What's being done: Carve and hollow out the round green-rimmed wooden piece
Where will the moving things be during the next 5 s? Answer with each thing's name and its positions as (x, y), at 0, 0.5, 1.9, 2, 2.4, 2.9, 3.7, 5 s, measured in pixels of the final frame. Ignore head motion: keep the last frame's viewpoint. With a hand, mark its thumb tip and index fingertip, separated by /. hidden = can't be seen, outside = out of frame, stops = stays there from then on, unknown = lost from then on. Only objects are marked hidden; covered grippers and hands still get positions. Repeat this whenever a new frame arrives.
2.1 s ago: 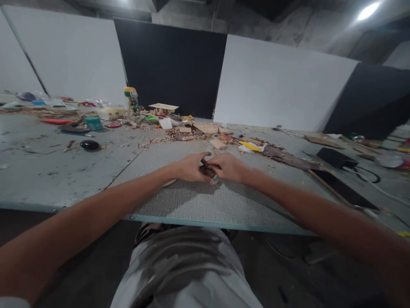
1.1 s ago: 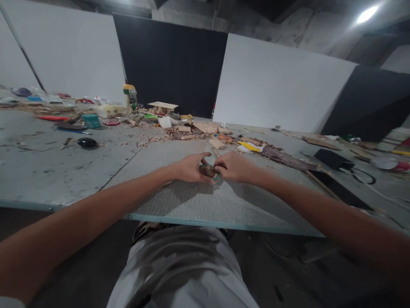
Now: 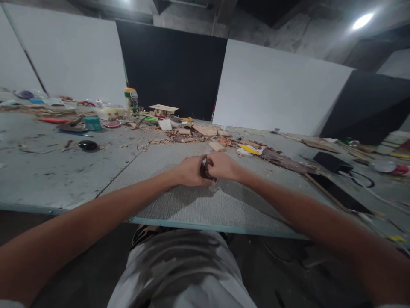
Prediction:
round green-rimmed wooden piece: (206, 170) (209, 170) (199, 169) (201, 170) (200, 168) (199, 169) (199, 158) hidden
left hand: (213, 184)/(211, 161) (215, 185)/(212, 159) (202, 184)/(206, 156) (202, 183)/(206, 155) (202, 183)/(207, 156) (203, 183)/(206, 156) (202, 170)/(211, 142) unknown
right hand: (212, 168)/(214, 171) (213, 168)/(217, 172) (209, 171)/(206, 175) (214, 170)/(213, 175) (209, 169)/(206, 173) (211, 166)/(207, 171) (209, 159)/(204, 150) (201, 153)/(201, 154)

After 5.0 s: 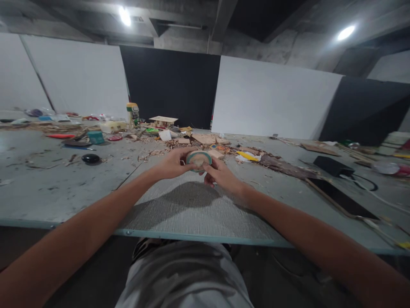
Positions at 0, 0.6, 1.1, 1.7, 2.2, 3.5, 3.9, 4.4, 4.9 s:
round green-rimmed wooden piece: hidden (188, 163) (185, 159) (165, 139) (180, 154) (186, 158) stops
small dark brown scrap: (209, 181) (208, 164) stops
right hand: (200, 163)/(200, 165) (220, 157)/(222, 166) (238, 178)/(238, 172) (227, 159)/(222, 150) (220, 156)/(219, 158) (200, 166)/(196, 167) (202, 171)/(193, 164) (201, 175)/(189, 161) (203, 176)/(191, 163)

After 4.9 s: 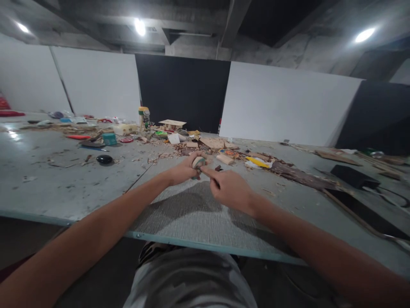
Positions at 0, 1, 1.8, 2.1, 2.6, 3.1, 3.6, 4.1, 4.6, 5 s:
round green-rimmed wooden piece: (199, 163) (195, 175) (195, 173) (197, 175) (196, 172) (194, 176) (196, 167) stops
left hand: (198, 178)/(207, 160) (204, 159)/(207, 168) (204, 160)/(208, 169) (206, 162)/(207, 171) (203, 159)/(207, 170) (204, 162)/(207, 172) (201, 156)/(209, 160) (200, 159)/(207, 160) (202, 160)/(206, 162) (200, 157)/(205, 158)
right hand: (213, 182)/(201, 168) (212, 185)/(199, 175) (211, 185)/(199, 173) (212, 187)/(200, 180) (212, 184)/(198, 172) (213, 187)/(199, 176) (214, 179)/(198, 170) stops

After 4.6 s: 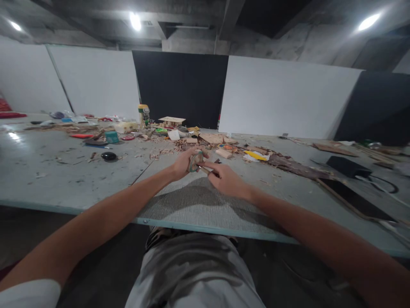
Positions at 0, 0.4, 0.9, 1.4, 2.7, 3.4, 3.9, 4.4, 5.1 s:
round green-rimmed wooden piece: (195, 161) (195, 159) (196, 160) (196, 161) (194, 158) (196, 168) (196, 173) (194, 163) (194, 162)
thin wooden-handled carving tool: (209, 171) (208, 169) (209, 170) (208, 172) (209, 172) (207, 178) (205, 182) (209, 176) (208, 174)
left hand: (201, 153)/(205, 155) (199, 151)/(204, 152) (201, 154)/(205, 156) (201, 149)/(205, 154) (197, 146)/(202, 149) (205, 158)/(209, 166) (209, 160)/(214, 171) (203, 150)/(208, 159) (200, 150)/(201, 156)
right hand: (211, 175)/(197, 165) (210, 173)/(196, 164) (211, 173)/(196, 165) (209, 176)/(195, 169) (210, 175)/(196, 168) (207, 181)/(194, 175) (205, 185)/(194, 185) (207, 178)/(197, 177) (205, 176)/(197, 175)

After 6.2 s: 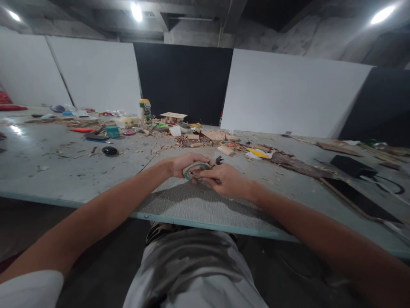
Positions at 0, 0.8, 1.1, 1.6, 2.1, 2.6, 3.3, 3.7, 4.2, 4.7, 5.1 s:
round green-rimmed wooden piece: (196, 170) (197, 156) (196, 158) (198, 167) (198, 171) (196, 164) (197, 162) (196, 162) (196, 161) (199, 170) (196, 164)
thin wooden-handled carving tool: (208, 179) (210, 168) (209, 171) (209, 177) (210, 177) (213, 172) (213, 172) (212, 171) (213, 169) (211, 174) (209, 172)
left hand: (211, 160)/(212, 168) (200, 144)/(206, 148) (202, 145)/(208, 149) (207, 157)/(211, 166) (212, 163)/(214, 170) (206, 152)/(208, 162) (204, 148)/(206, 161) (204, 147)/(205, 160) (204, 147)/(205, 159) (211, 157)/(211, 172) (202, 149)/(211, 161)
right hand: (206, 180)/(195, 180) (211, 169)/(201, 165) (211, 173)/(199, 167) (214, 180)/(203, 180) (215, 177)/(202, 181) (216, 175)/(199, 170) (214, 176)/(200, 173) (214, 175)/(198, 168) (215, 174)/(202, 173) (209, 177)/(203, 181) (210, 174)/(197, 170)

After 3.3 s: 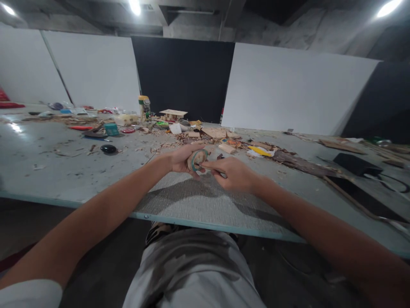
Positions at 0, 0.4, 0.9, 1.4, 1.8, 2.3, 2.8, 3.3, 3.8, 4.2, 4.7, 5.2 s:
round green-rimmed wooden piece: (198, 161) (197, 160) (196, 160) (200, 168) (196, 163) (195, 163) (193, 165) (195, 163) (198, 158) (197, 158) (193, 156) (191, 153)
thin wooden-handled carving tool: (214, 170) (213, 170) (214, 168) (212, 173) (211, 170) (216, 159) (214, 162) (215, 161) (216, 158) (215, 157) stops
left hand: (205, 146)/(207, 159) (205, 145)/(206, 158) (205, 145)/(206, 157) (213, 156)/(212, 171) (203, 147)/(212, 159) (201, 150)/(212, 159) (199, 151)/(207, 164) (202, 150)/(207, 157) (199, 144)/(209, 155) (199, 144)/(207, 151) (198, 141)/(206, 150) (194, 140)/(200, 148)
right hand: (216, 175)/(200, 171) (215, 173)/(199, 166) (217, 172)/(203, 172) (210, 176)/(204, 180) (211, 173)/(198, 169) (216, 163)/(207, 156) (212, 165)/(201, 159) (213, 165)/(204, 159) (214, 160)/(208, 157) (212, 160)/(204, 157) (216, 160)/(205, 154) (216, 160)/(205, 154)

